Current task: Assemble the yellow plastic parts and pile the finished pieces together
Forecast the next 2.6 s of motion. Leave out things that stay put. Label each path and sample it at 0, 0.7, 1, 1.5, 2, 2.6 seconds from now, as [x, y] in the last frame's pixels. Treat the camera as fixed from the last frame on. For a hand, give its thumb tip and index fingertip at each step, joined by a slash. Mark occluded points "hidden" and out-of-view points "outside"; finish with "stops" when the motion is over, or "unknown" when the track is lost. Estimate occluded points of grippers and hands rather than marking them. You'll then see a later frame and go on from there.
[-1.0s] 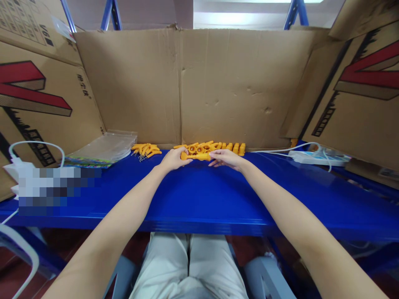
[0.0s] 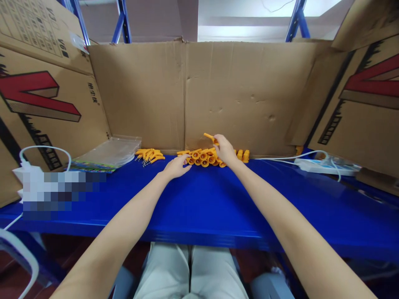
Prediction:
yellow bell-shaped plastic sleeve: hidden hidden [233, 155] [240, 159] stops
left hand: [190, 166]/[191, 158] [191, 168]/[192, 164] [190, 169]/[191, 167] [191, 169]/[191, 169] [191, 169]/[191, 170] [172, 159]/[169, 155]
right hand: [217, 146]/[212, 140] [233, 147]/[231, 144] [232, 156]/[231, 154] [235, 160]/[238, 160] [233, 165]/[237, 165] [234, 166]/[237, 165]

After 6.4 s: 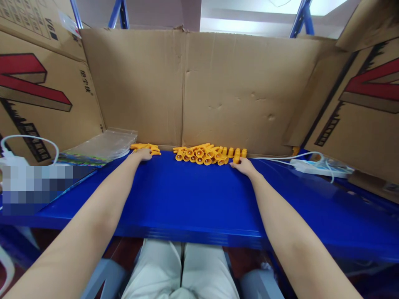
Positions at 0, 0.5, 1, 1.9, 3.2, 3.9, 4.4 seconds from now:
yellow T-shaped corkscrew handle: [138, 147] [141, 141] [144, 136] [171, 149] [172, 155] [180, 159] [181, 158]
yellow bell-shaped plastic sleeve: [236, 159] [236, 158] [236, 158] [227, 152] [202, 161] stops
right hand: [230, 164]/[234, 164] [230, 163]/[234, 164] [230, 164]/[234, 164] [226, 153]/[227, 150] [201, 165]/[200, 162] [200, 163]/[197, 159] [199, 166]/[196, 154]

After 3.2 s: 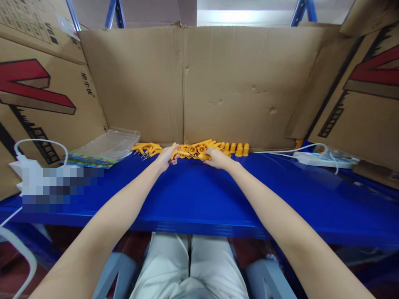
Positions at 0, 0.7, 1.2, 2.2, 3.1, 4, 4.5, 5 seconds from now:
yellow T-shaped corkscrew handle: [175, 153] [183, 156] [184, 155] [183, 156] [183, 156] [183, 156] [184, 151] [199, 131]
yellow bell-shaped plastic sleeve: [204, 157] [204, 155] [202, 156] [201, 156] [201, 156] [201, 156] [204, 148] [205, 138]
left hand: [179, 144]/[180, 150] [188, 162]/[187, 149] [184, 160]/[184, 155] [187, 160]/[185, 156] [189, 161]/[185, 157] [189, 161]/[185, 157] [187, 157]/[186, 146] [181, 158]/[181, 150]
right hand: [204, 162]/[203, 158] [202, 159]/[200, 156] [202, 162]/[198, 151] [204, 148]/[205, 157] [202, 150]/[206, 161] [202, 152]/[205, 157] [206, 144]/[207, 143] [202, 141]/[202, 136]

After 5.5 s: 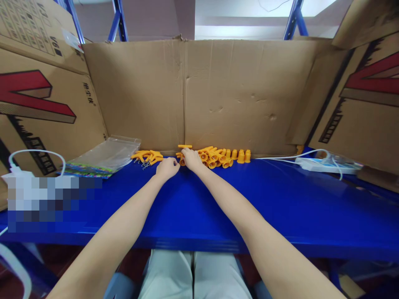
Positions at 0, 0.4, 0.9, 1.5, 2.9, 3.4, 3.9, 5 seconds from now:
yellow T-shaped corkscrew handle: hidden hidden hidden [141, 153] [142, 154] [143, 153] hidden [184, 156]
yellow bell-shaped plastic sleeve: hidden [228, 154] [228, 154] [227, 153] [240, 163] [239, 163] [239, 162] [205, 169]
left hand: [177, 164]/[177, 167] [178, 165]/[178, 167] [179, 166]/[179, 168] [180, 167]/[180, 169] [157, 160]/[151, 157] [160, 156]/[152, 156] unknown
right hand: [185, 157]/[181, 154] [187, 149]/[187, 147] [227, 150]/[224, 146] [226, 153]/[225, 153] [235, 168]/[238, 168] [234, 168]/[238, 167] [234, 168]/[237, 167] [204, 174]/[203, 168]

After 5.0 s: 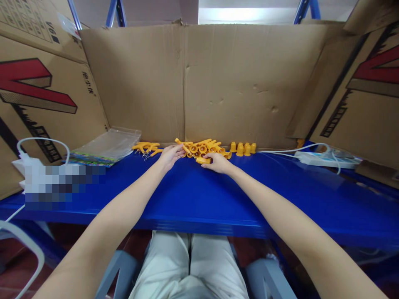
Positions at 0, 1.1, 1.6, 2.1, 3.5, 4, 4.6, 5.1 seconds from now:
yellow T-shaped corkscrew handle: [183, 147] [186, 156] stops
left hand: [185, 144]/[183, 144] [192, 162]/[190, 157] [189, 166]/[188, 158] [190, 164]/[188, 158] stops
right hand: [203, 166]/[201, 160] [204, 160]/[201, 155] [208, 161]/[209, 154] [207, 159]/[210, 154] [206, 153]/[209, 155] [209, 145]/[209, 160] [208, 149]/[213, 158] [207, 149]/[211, 159]

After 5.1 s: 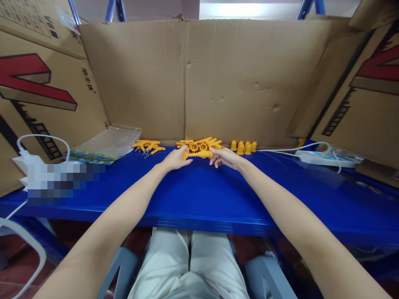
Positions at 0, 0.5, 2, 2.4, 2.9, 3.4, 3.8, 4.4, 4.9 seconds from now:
yellow T-shaped corkscrew handle: [186, 154] [186, 154] [188, 146] [203, 122] [196, 138] stops
yellow bell-shaped plastic sleeve: [206, 154] [207, 153] [211, 146] [217, 125] [198, 144] stops
left hand: [192, 161]/[188, 154] [193, 160]/[188, 155] [193, 152]/[190, 138] [184, 153]/[184, 156] [186, 157]/[185, 162] [188, 160]/[188, 163] stops
right hand: [207, 147]/[211, 157] [205, 159]/[205, 150] [211, 142]/[212, 143] [215, 123]/[217, 122] [199, 146]/[194, 140] [214, 138]/[216, 136] [232, 145]/[230, 138] [237, 147]/[232, 146] [240, 140]/[237, 142]

